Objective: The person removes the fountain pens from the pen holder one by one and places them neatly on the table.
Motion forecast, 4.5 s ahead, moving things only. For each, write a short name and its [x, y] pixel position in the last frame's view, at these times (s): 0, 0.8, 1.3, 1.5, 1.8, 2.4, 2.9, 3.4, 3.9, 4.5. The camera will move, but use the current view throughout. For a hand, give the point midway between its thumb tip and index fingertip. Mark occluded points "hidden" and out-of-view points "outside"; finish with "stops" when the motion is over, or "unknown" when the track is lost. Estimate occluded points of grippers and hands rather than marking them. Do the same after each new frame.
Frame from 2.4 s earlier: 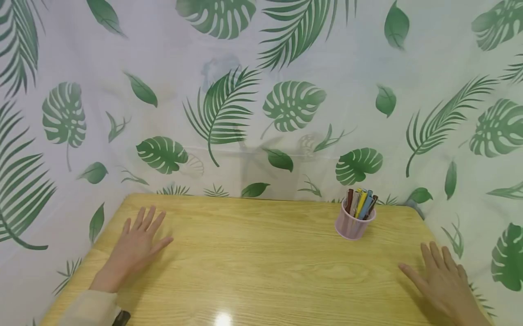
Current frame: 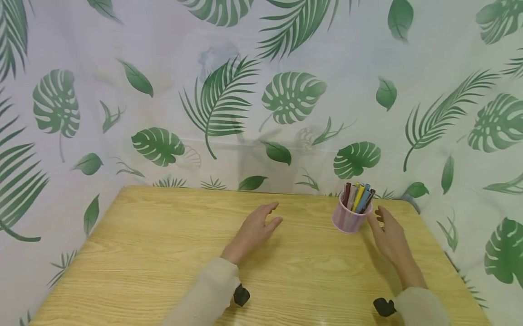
pink pen holder: [350, 217] [350, 217] [338, 220] [334, 223] [329, 227] [320, 236] [316, 237] [308, 238] [297, 240] [283, 243]
left hand: [287, 206] [308, 213] [310, 213] [311, 213] [314, 212] [315, 212] [314, 212] [306, 212] [296, 214] [282, 215]
right hand: [373, 205] [367, 200] [357, 201] [352, 203] [348, 206] [338, 213] [334, 215] [325, 217] [315, 219] [301, 220]

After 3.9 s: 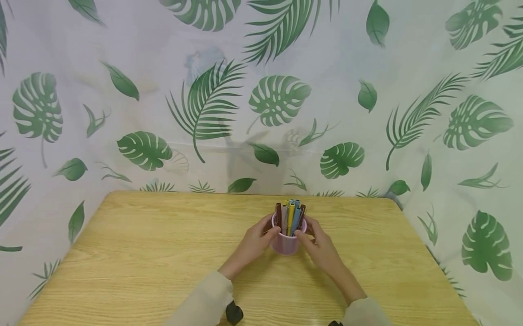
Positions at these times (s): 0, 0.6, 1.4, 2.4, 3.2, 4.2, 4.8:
pink pen holder: [287, 240] [273, 243] [255, 246] [235, 251] [222, 254] stops
left hand: [285, 214] [271, 216] [255, 218] [235, 224] [224, 228] stops
right hand: [304, 218] [290, 220] [273, 221] [254, 225] [242, 228] [239, 228] [243, 218]

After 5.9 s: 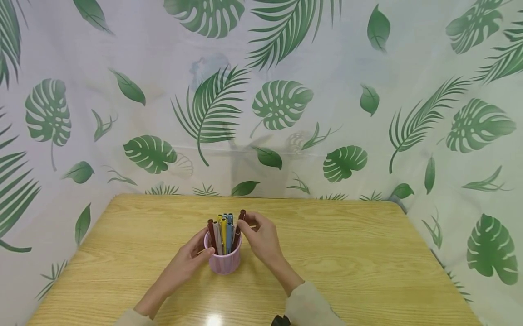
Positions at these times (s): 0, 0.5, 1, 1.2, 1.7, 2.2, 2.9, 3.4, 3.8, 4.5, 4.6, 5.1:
dark red fountain pen: [238, 232] [241, 227] [246, 225] [246, 224] [247, 223] [261, 214] [298, 219] [292, 232] [287, 243] [276, 257] [274, 259] [268, 263]
right hand: [248, 215] [256, 211] [264, 208] [265, 208] [265, 207] [279, 199] [311, 201] [305, 213] [298, 220] [287, 231] [285, 232] [279, 235]

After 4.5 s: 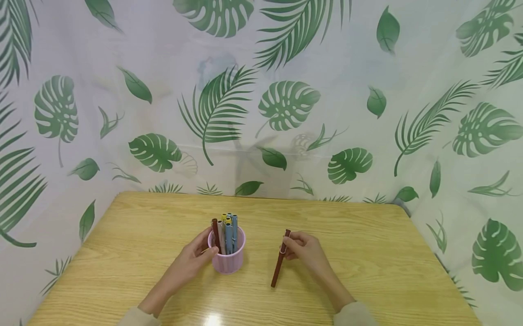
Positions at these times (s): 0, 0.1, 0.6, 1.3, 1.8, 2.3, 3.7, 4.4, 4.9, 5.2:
dark red fountain pen: [280, 258] [279, 260] [272, 264] [267, 270] [265, 271] [264, 272] stops
right hand: [290, 232] [288, 233] [282, 236] [275, 239] [273, 241] [274, 241] [256, 221] [247, 219] stops

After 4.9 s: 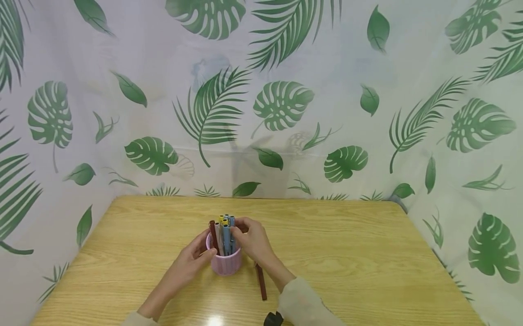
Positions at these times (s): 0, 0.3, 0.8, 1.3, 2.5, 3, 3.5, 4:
blue fountain pen: [232, 236] [233, 237] [238, 234] [241, 229] [270, 214] [285, 215] [290, 220] [293, 229]
right hand: [242, 221] [243, 221] [247, 218] [253, 216] [285, 201] [298, 201] [303, 204] [304, 211]

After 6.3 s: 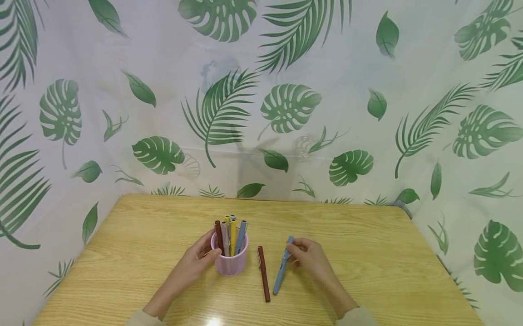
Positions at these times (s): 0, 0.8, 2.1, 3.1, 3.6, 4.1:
blue fountain pen: [283, 265] [277, 270] [271, 275] stops
right hand: [293, 239] [285, 243] [282, 247] [276, 234] [265, 225] [253, 222]

